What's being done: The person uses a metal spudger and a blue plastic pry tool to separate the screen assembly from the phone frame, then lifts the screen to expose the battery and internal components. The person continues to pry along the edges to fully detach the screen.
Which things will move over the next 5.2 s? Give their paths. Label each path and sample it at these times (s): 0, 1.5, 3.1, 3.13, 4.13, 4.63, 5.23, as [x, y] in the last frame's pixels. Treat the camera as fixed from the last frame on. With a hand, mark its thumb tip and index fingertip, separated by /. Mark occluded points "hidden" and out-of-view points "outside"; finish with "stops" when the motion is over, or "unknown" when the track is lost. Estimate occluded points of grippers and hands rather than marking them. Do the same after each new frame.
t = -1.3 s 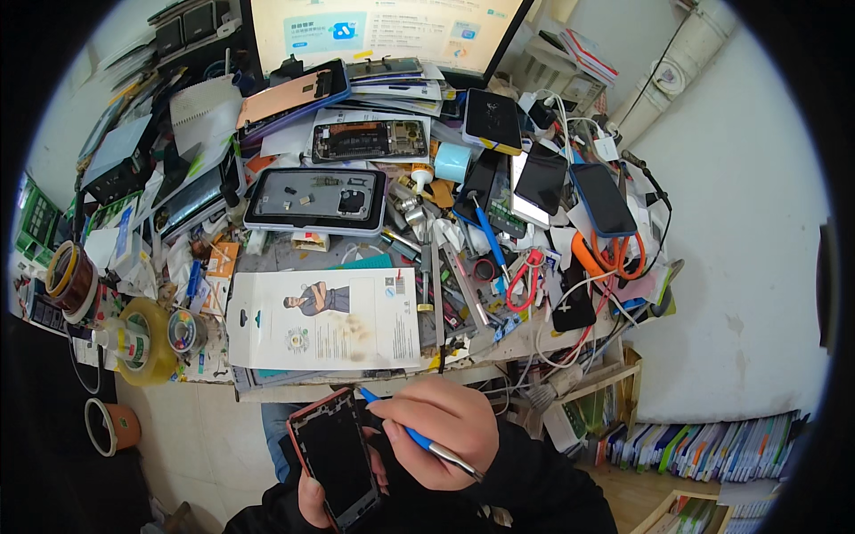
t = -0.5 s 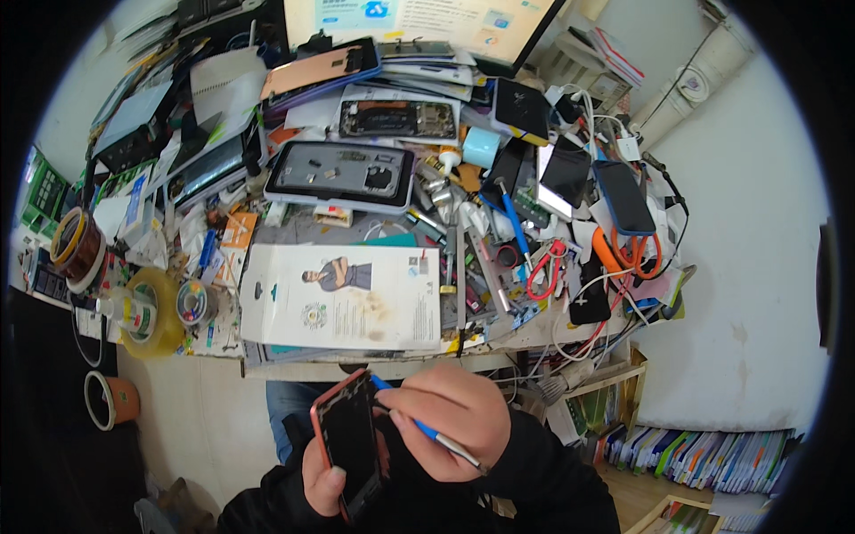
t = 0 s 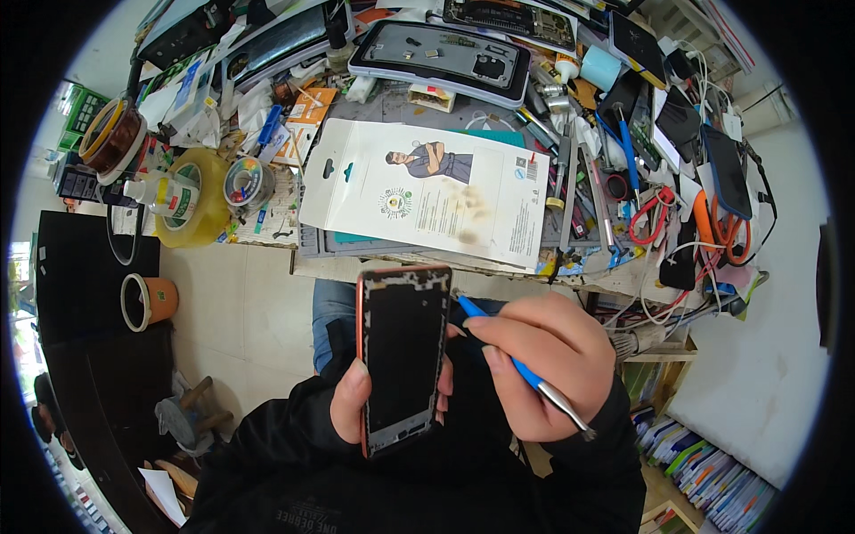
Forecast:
opened red-framed smartphone: [402, 358] [409, 375] [404, 375] [403, 374] [412, 384] [408, 381] [407, 394]
blue double-ended brush tool: [521, 367] [530, 377] [560, 370] [540, 383] [549, 327] [552, 332] [509, 383]
left hand: [355, 364]/[448, 332] [320, 344]/[469, 381] [301, 358]/[460, 370] [305, 360]/[463, 372] [310, 364]/[462, 376] [308, 363]/[469, 393] [330, 380]/[468, 408]
right hand: [506, 343]/[489, 316] [521, 361]/[507, 328] [507, 389]/[500, 361] [504, 398]/[495, 373] [504, 349]/[496, 324] [522, 353]/[510, 320] [466, 381]/[445, 374]

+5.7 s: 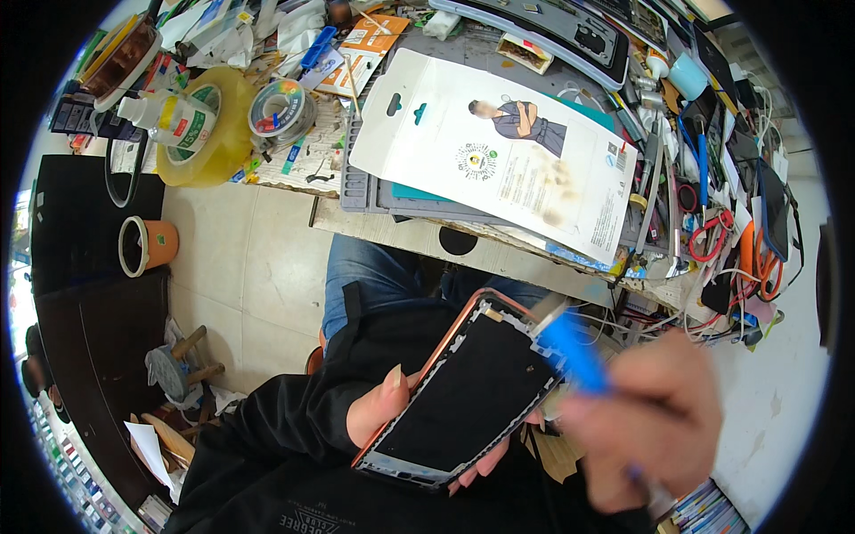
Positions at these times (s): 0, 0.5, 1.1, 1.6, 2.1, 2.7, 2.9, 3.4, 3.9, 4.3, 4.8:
opened red-framed smartphone: [460, 391] [455, 393] [458, 392] [446, 367] [442, 371] [445, 380] [440, 375] [442, 378] [437, 370] [445, 361] [430, 349]
blue double-ended brush tool: [607, 409] [592, 418] [540, 410] [602, 384] [603, 390] [543, 407] [602, 404] [615, 396] [638, 381] [587, 387] [557, 453]
left hand: [362, 363]/[517, 401] [352, 365]/[519, 396] [339, 364]/[504, 381] [332, 363]/[498, 358] [304, 371]/[505, 351] [300, 360]/[497, 356] [298, 363]/[496, 353] [305, 359]/[494, 338] [302, 342]/[496, 338] [346, 389]/[490, 323] [290, 350]/[484, 303]
right hand: [561, 416]/[549, 397] [554, 406]/[542, 387] [528, 407]/[509, 387] [575, 351]/[582, 319] [564, 382]/[582, 345] [528, 409]/[519, 374] [575, 423]/[577, 378] [588, 417]/[600, 371] [589, 362]/[616, 321] [544, 372]/[549, 338] [520, 445]/[507, 418]

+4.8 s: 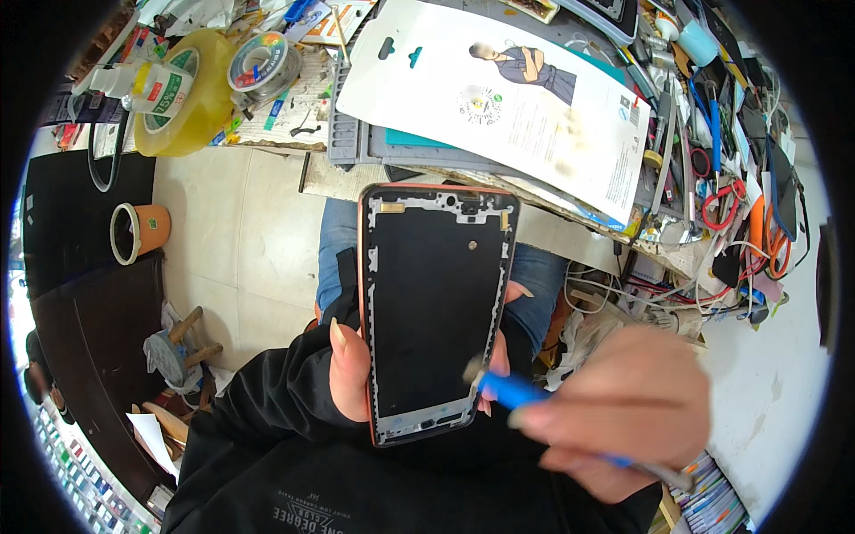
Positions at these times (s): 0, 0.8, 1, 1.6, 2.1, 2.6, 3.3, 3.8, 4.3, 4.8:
opened red-framed smartphone: [432, 314] [407, 269] [400, 257] [415, 259] [430, 262] [427, 269] [413, 247] [411, 235] [405, 225] [387, 222]
blue double-ended brush tool: [581, 434] [602, 372] [523, 458] [486, 470] [501, 390] [468, 489] [457, 461] [469, 450] [465, 450] [526, 391]
left hand: [273, 321]/[492, 261] [244, 278]/[463, 208] [264, 236]/[468, 201] [286, 222]/[485, 204] [300, 217]/[484, 193] [319, 219]/[523, 222] [306, 201]/[481, 192] [286, 194]/[468, 174] [269, 188]/[474, 171] [239, 229]/[447, 194]
right hand: [537, 424]/[525, 395] [569, 371]/[559, 329] [499, 452]/[461, 439] [467, 488]/[433, 454] [470, 430]/[447, 374] [455, 496]/[415, 472] [442, 466]/[412, 435] [440, 455]/[416, 423] [445, 465]/[423, 430] [505, 389]/[492, 355]

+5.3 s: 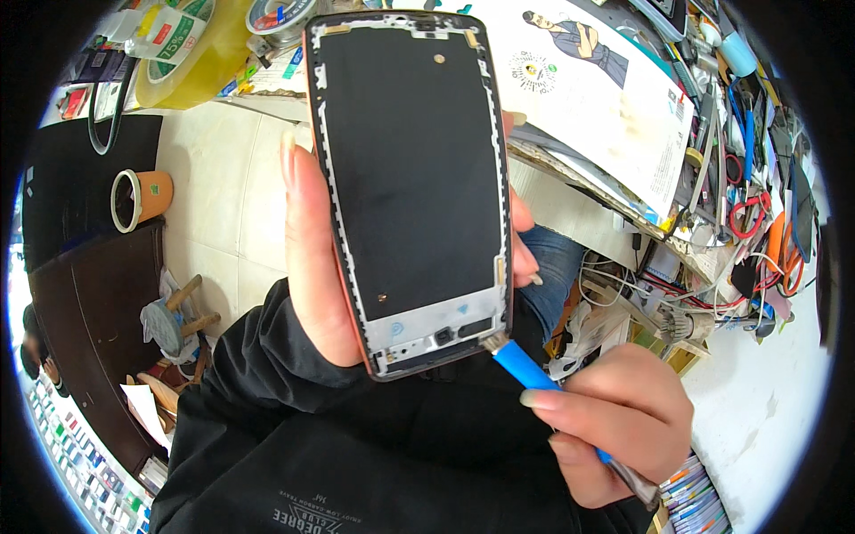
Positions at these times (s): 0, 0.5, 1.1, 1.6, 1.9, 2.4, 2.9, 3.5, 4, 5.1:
opened red-framed smartphone: [417, 191] [417, 202] [422, 201] [428, 202] [434, 203] [453, 205] [446, 189] [419, 173] [467, 208] [484, 255]
blue double-ended brush tool: [572, 421] [600, 410] [586, 389] [499, 448] [633, 381] [650, 383] [673, 395] [655, 347] [677, 291] [750, 298]
left hand: [253, 140]/[497, 122] [281, 138]/[476, 120] [294, 135]/[478, 111] [288, 140]/[492, 105] [291, 139]/[499, 114] [312, 133]/[508, 99] [303, 107]/[518, 76] [267, 139]/[482, 90] [308, 171]/[526, 148] [343, 265]/[540, 215]
right hand: [559, 434]/[543, 397] [580, 416]/[573, 388] [569, 411]/[566, 364] [468, 453]/[457, 444] [618, 416]/[624, 341] [639, 437]/[649, 358] [667, 444]/[687, 381] [667, 343]/[662, 298] [634, 303]/[655, 254] [725, 308]/[740, 249]

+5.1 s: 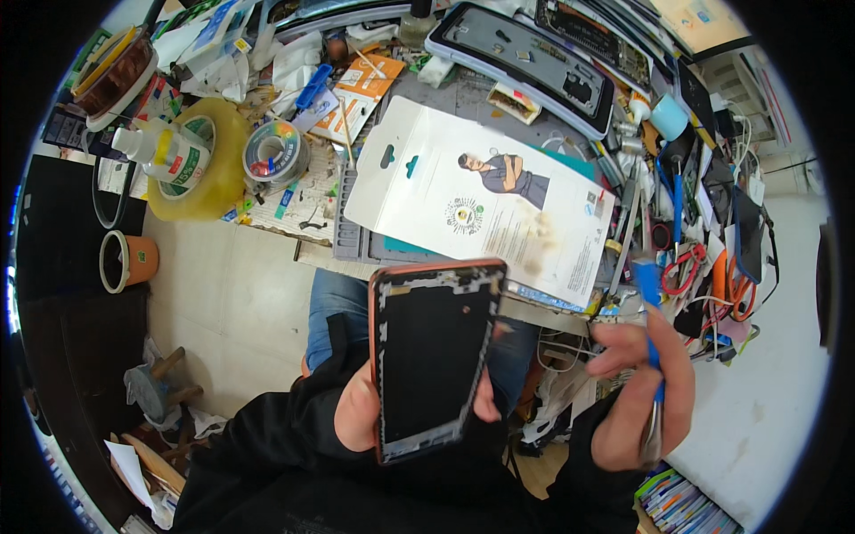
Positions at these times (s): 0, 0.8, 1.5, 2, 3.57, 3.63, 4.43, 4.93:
opened red-framed smartphone: [433, 360] [496, 335] [490, 341] [476, 345] [367, 325] [368, 320] [384, 241] [406, 291]
blue double-ended brush tool: [653, 358] [586, 398] [591, 390] [579, 403] [655, 211] stops
left hand: [344, 378]/[480, 319] [464, 374]/[484, 324] [461, 351]/[481, 306] [439, 370]/[476, 325] [405, 389]/[394, 339] [404, 375]/[386, 325] [438, 346]/[453, 323] [413, 327]/[408, 275]
right hand: [628, 371]/[637, 325] [543, 409]/[564, 352] [570, 397]/[568, 335] [527, 411]/[548, 337] unknown

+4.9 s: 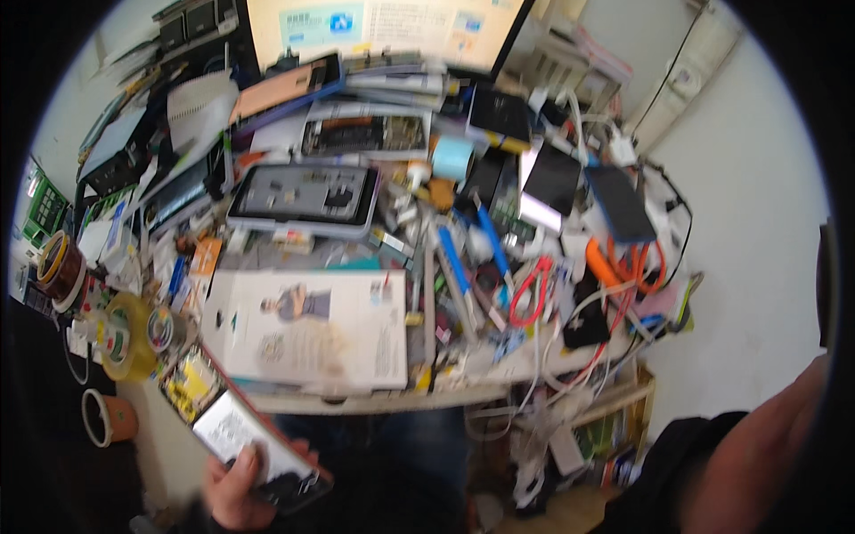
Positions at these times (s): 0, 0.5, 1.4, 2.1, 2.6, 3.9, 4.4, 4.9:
opened red-framed smartphone: [243, 427] [249, 409] [252, 388] [251, 393] [249, 394] stops
pinkish metal spudger: [482, 296] [490, 308] [483, 378] [361, 438] [354, 439] [345, 438] [342, 438] [352, 438]
left hand: [242, 450]/[252, 415] [251, 424]/[264, 391] [261, 396]/[272, 371] [254, 407]/[268, 384] [253, 409]/[267, 387] [249, 401]/[267, 388] stops
right hand: [774, 371]/[799, 358] [501, 324]/[508, 318] [436, 364]/[434, 352] [351, 445]/[338, 425] [344, 441]/[327, 426] [335, 445]/[318, 424] stops

